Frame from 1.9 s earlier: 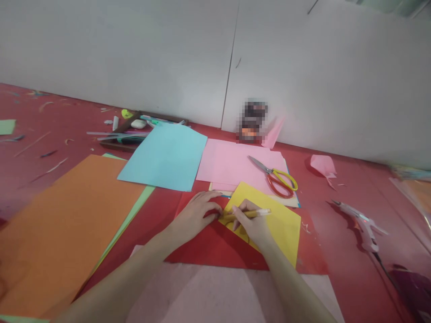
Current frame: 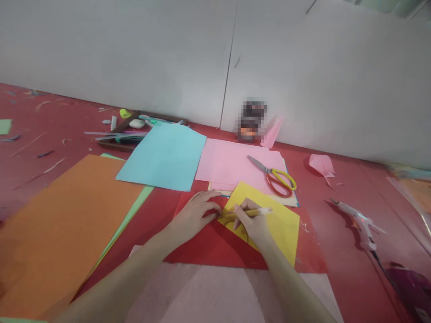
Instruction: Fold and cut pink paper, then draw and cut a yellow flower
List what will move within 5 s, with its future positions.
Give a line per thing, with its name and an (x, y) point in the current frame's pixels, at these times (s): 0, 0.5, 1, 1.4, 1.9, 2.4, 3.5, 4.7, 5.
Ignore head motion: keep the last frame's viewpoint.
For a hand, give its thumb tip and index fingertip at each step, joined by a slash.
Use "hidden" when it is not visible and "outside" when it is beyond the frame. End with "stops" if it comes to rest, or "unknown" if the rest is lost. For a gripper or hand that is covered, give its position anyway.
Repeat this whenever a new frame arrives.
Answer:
left hand: (213, 214)/(219, 216) (214, 213)/(220, 216) (213, 213)/(219, 216) (213, 213)/(219, 216) (211, 211)/(220, 215) (206, 209)/(221, 214) stops

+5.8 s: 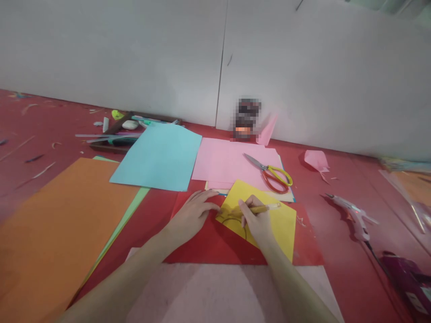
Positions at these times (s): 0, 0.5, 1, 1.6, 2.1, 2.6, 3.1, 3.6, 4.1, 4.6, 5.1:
yellow paper sheet: (258, 219) (258, 219) (258, 219) (258, 218) (258, 219) (257, 218) (258, 218) (257, 218) (257, 218) (252, 211) (254, 211)
yellow pen with white cap: (257, 209) (254, 211) (252, 212) (252, 212) (251, 211) (253, 211) (253, 211) (268, 209) (265, 222) (260, 212) (282, 224)
left hand: (202, 209)/(218, 213) (203, 209)/(218, 213) (203, 208)/(218, 213) (202, 209)/(218, 213) (202, 209)/(218, 213) (203, 208)/(218, 213) (203, 208)/(218, 214) (202, 208)/(218, 214) (208, 205)/(221, 203) (216, 211)/(221, 207) (216, 218)/(222, 208)
right hand: (240, 200)/(246, 213) (238, 202)/(243, 216) (237, 202)/(242, 216) (236, 203)/(241, 215) (237, 204)/(242, 216) (238, 200)/(243, 213) (240, 200)/(243, 213) (258, 195)/(252, 200) (256, 217)/(256, 210) (251, 209)/(248, 202) (263, 205)/(253, 199)

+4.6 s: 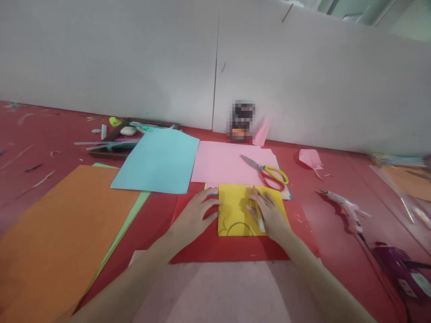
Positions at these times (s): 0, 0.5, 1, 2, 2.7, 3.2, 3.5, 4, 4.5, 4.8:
yellow pen with white cap: (259, 211) (279, 220) (256, 218) (252, 219) (253, 220) (258, 219) (260, 218) (263, 218) stops
right hand: (250, 208)/(247, 202) (261, 203)/(252, 198) (239, 210)/(247, 220) (238, 212)/(245, 222) (239, 213)/(246, 222) (242, 210)/(249, 222) (245, 209)/(251, 222) (247, 209)/(254, 221) (250, 209)/(257, 221) (251, 209)/(258, 222)

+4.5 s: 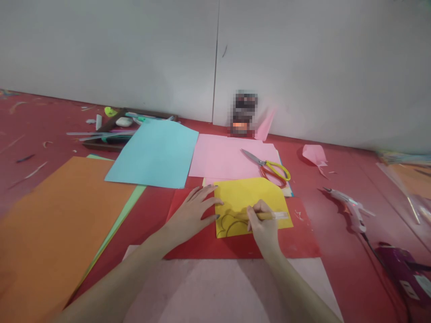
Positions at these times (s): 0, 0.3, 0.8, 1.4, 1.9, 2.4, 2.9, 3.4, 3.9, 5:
yellow paper sheet: (252, 205) (252, 205) (252, 206) (252, 205) (248, 201) (243, 202) stops
yellow pen with white cap: (265, 215) (265, 216) (301, 214) (298, 211) (298, 208) (301, 215) (271, 214) (264, 220) stops
left hand: (216, 214)/(221, 206) (216, 214)/(221, 206) (216, 215)/(219, 197) (217, 212)/(217, 190) (211, 201)/(216, 201) (209, 202)/(214, 202) (211, 208)/(223, 201) (220, 216)/(227, 202) stops
right hand: (248, 206)/(256, 219) (250, 206)/(257, 219) (296, 201)/(291, 198) (284, 207)/(289, 198) (283, 204)/(289, 194) (294, 201)/(289, 193) (260, 200)/(254, 206) (250, 209)/(254, 222) stops

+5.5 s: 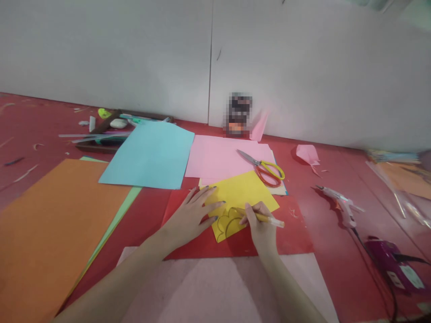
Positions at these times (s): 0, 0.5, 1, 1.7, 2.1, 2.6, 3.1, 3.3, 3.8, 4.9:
yellow pen with white cap: (261, 217) (262, 219) (270, 219) (266, 205) (267, 205) (267, 205) (269, 204) stops
right hand: (247, 205)/(252, 218) (249, 205)/(252, 219) (258, 203)/(260, 216) (249, 196)/(256, 211) (250, 196)/(256, 211) (251, 197)/(258, 210) (253, 197)/(262, 209) (253, 198)/(261, 209) (252, 196)/(259, 210) (253, 201)/(262, 211)

